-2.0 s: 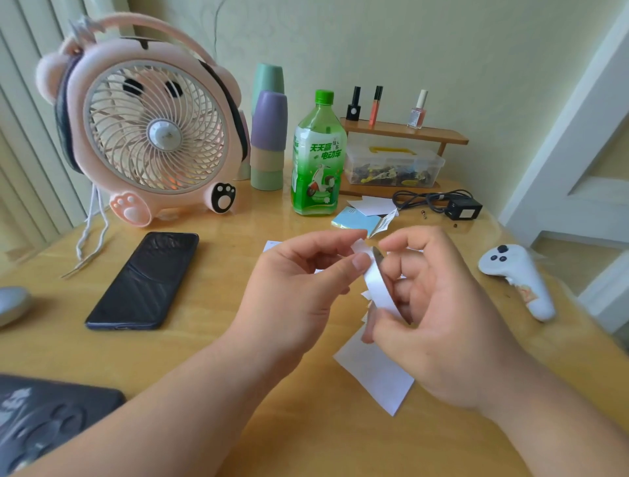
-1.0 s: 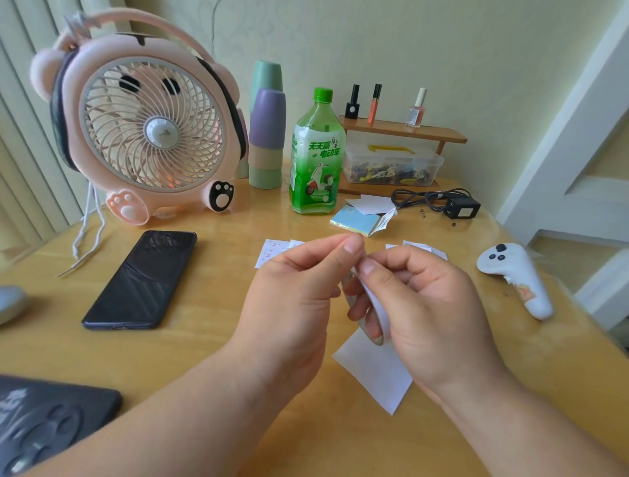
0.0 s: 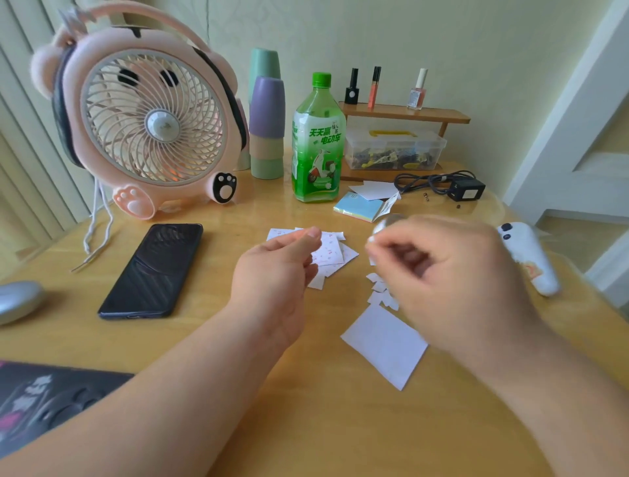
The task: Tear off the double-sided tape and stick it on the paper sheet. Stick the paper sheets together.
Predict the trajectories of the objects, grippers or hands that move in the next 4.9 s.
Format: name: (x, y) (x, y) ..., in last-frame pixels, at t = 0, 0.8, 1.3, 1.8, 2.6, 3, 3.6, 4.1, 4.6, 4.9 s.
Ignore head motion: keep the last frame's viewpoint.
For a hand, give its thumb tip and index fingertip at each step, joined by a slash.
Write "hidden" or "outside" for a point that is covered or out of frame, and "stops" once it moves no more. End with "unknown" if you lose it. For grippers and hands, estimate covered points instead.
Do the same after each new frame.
roll of white double-sided tape: (386, 224) (472, 329) stops
white paper square with floral reverse: (385, 344) (385, 344) (385, 344) (385, 344) (385, 344) (385, 344) (385, 344) (393, 350) (410, 321) (421, 262)
small piece of double-sided tape: hidden (366, 259) (388, 247) (391, 246) (391, 249) hidden hidden hidden hidden hidden
left hand: (320, 232)/(315, 235) (367, 260)/(376, 249) (379, 287)/(401, 246) (388, 292)/(409, 244) (394, 292)/(402, 244) (370, 269)/(371, 238) (378, 320)/(362, 282) (371, 334)/(365, 271) (377, 319)/(376, 267) (392, 263)/(357, 212)
right hand: (384, 248)/(382, 262) (405, 262)/(420, 270) (390, 244)/(384, 263) (390, 250)/(383, 264) (393, 249)/(383, 260) (405, 257)/(404, 276) (402, 267)/(380, 256) (374, 359)/(378, 284) (380, 326)/(413, 310) (406, 262)/(399, 200)

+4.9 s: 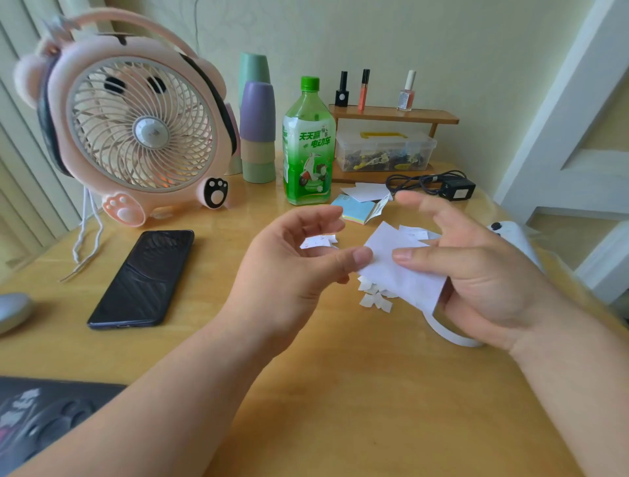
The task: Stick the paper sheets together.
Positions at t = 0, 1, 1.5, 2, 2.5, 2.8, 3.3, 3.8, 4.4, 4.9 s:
white paper square with floral reverse: (404, 268) (417, 278) (427, 279) (424, 282) (430, 282) (431, 282) (425, 274) (399, 246) (398, 262) (402, 282)
small piece of double-sided tape: hidden (363, 217) (378, 238) (377, 247) (379, 252) (379, 257) hidden hidden hidden hidden
left hand: (380, 267)/(345, 216) (379, 282)/(370, 216) (385, 278)/(386, 232) (364, 278)/(384, 232) (378, 275)/(389, 248) (384, 271)/(389, 257) (387, 268)/(384, 266) (359, 244)/(356, 256) (356, 266)/(368, 219) (371, 290)/(400, 208)
right hand: (394, 265)/(386, 203) (401, 297)/(381, 237) (409, 298)/(370, 243) (410, 297)/(369, 247) (410, 296)/(362, 254) (405, 297)/(361, 252) (422, 278)/(364, 269) (382, 273)/(381, 275) (384, 263)/(390, 232) (367, 274)/(379, 285)

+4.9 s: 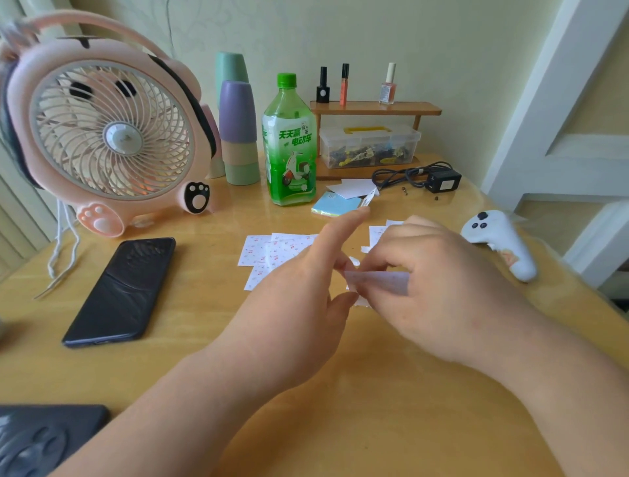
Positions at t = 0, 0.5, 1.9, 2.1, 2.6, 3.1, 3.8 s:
white paper square with floral reverse: (378, 281) (385, 289) (365, 234) (364, 238) (350, 249) (349, 252) (346, 266)
left hand: (354, 289)/(376, 204) (320, 273)/(293, 235) (344, 254)/(356, 254) (346, 252)/(352, 258) (347, 257)/(334, 283) (332, 278)/(335, 285) (325, 263)/(335, 270)
right hand: (349, 273)/(362, 283) (356, 285)/(365, 298) (391, 236)/(363, 253) (392, 239)/(365, 255) (376, 260)/(353, 277) (383, 261)/(356, 275) (339, 269)/(344, 273)

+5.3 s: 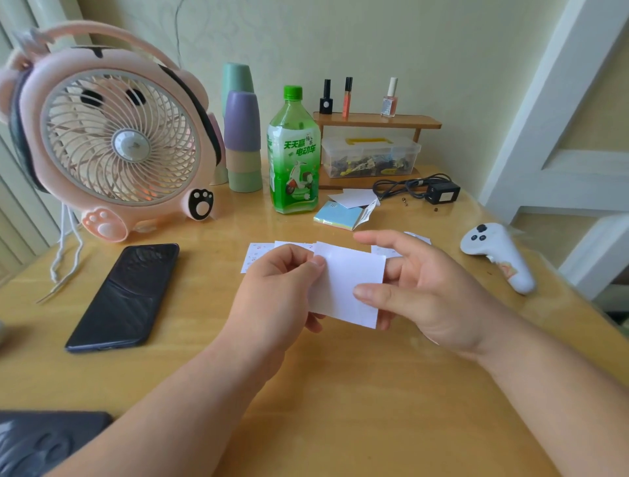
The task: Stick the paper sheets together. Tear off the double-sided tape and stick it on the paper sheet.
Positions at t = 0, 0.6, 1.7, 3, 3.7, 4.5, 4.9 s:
roll of white double-sided tape: hidden (435, 334) hidden (447, 322) (365, 272) (364, 303) (370, 300)
white paper square with floral reverse: (346, 284) (352, 304) (355, 350) (382, 379) stops
left hand: (316, 258)/(320, 277) (329, 277)/(334, 282) (318, 326)/(323, 300) (349, 264)/(355, 298) (371, 281)/(356, 244) (362, 260)/(353, 237) (348, 249)/(357, 241)
right hand: (353, 294)/(351, 237) (372, 276)/(370, 274) (386, 342)/(369, 332) (415, 324)/(411, 278) (369, 297)/(355, 225) (349, 265)/(343, 270) (353, 260)/(340, 264)

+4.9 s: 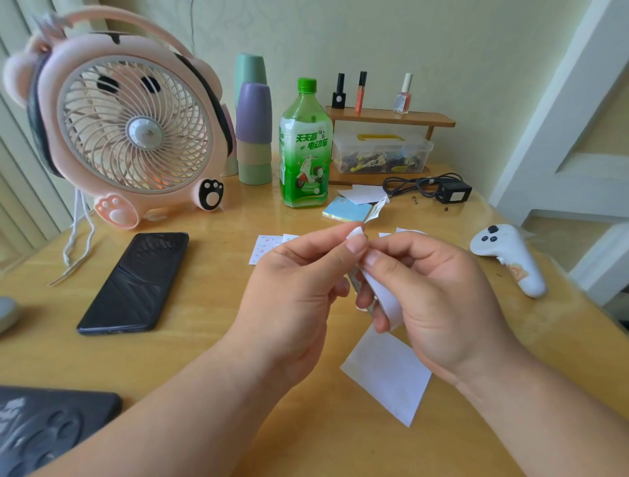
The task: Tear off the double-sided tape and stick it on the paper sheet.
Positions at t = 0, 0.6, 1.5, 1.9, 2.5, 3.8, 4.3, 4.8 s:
roll of white double-sided tape: (380, 295) (371, 308) (348, 307) hidden hidden hidden hidden hidden
small piece of double-sided tape: hidden hidden hidden (337, 253) (369, 277) (387, 253) stops
left hand: (360, 244)/(369, 236) (358, 252)/(352, 252) (331, 265)/(331, 259) (344, 259)/(341, 252) (379, 304)/(378, 268) (399, 324)/(401, 261) (399, 321)/(405, 260) (404, 320)/(413, 257)
right hand: (364, 255)/(351, 258) (344, 263)/(347, 280) (340, 288)/(344, 300) (414, 266)/(431, 192) (386, 258)/(398, 271) (390, 258)/(379, 271) stops

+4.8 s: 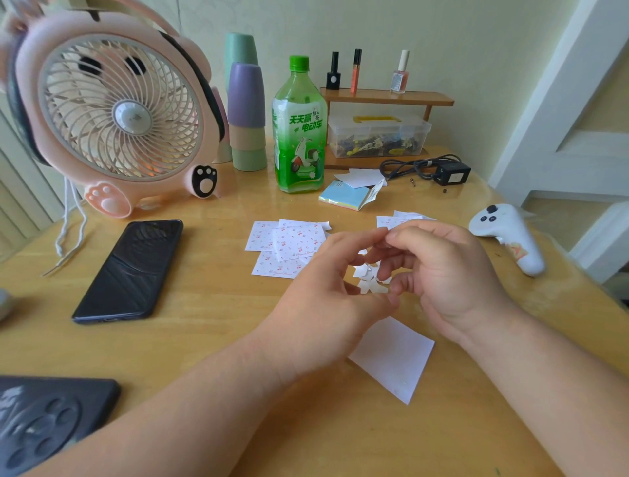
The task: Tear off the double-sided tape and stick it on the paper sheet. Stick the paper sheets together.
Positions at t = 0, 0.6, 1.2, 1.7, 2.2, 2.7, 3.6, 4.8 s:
small piece of double-sided tape: (386, 235) (386, 234) (383, 236) (379, 247) hidden hidden hidden hidden
left hand: (402, 300)/(411, 235) (400, 296)/(400, 228) (402, 290)/(396, 227) (365, 263)/(377, 233) (374, 303)/(377, 263) (381, 323)/(389, 263) (356, 253)/(332, 223) (325, 258)/(345, 230)
right hand: (387, 236)/(376, 248) (389, 239)/(376, 245) (383, 238)/(373, 245) (392, 249)/(387, 257) (383, 263)/(388, 275) (372, 233)/(382, 254) (370, 271)/(370, 269) (377, 337)/(350, 269)

